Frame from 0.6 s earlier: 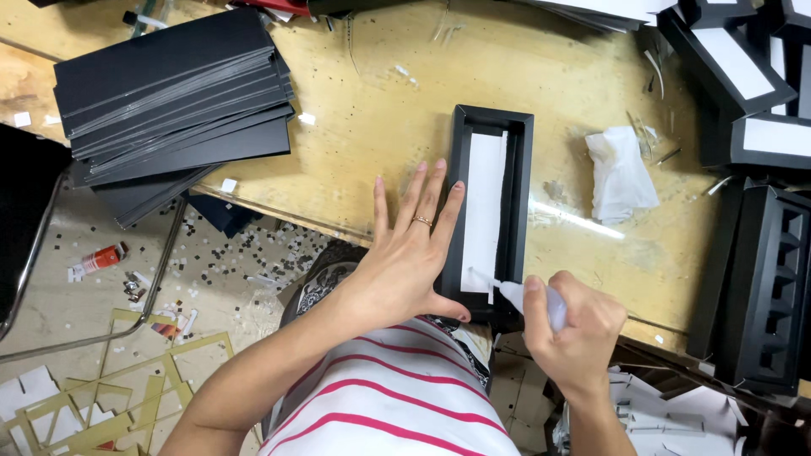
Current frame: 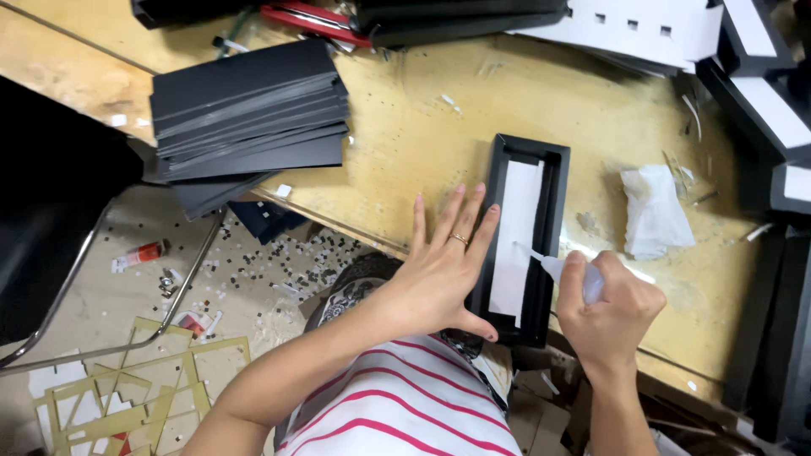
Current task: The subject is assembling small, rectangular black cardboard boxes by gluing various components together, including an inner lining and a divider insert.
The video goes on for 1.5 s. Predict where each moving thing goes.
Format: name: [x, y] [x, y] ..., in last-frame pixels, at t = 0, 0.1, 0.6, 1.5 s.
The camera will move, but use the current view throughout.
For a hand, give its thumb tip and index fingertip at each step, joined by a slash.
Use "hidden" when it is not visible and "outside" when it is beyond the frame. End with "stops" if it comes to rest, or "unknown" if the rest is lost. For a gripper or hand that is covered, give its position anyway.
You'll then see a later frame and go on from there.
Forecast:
small white glue bottle: [574, 276] [577, 262] [576, 210] [569, 251]
right hand: [580, 252]/[589, 290] [580, 239]/[590, 276] [582, 182]/[591, 224] [573, 227]/[580, 268]

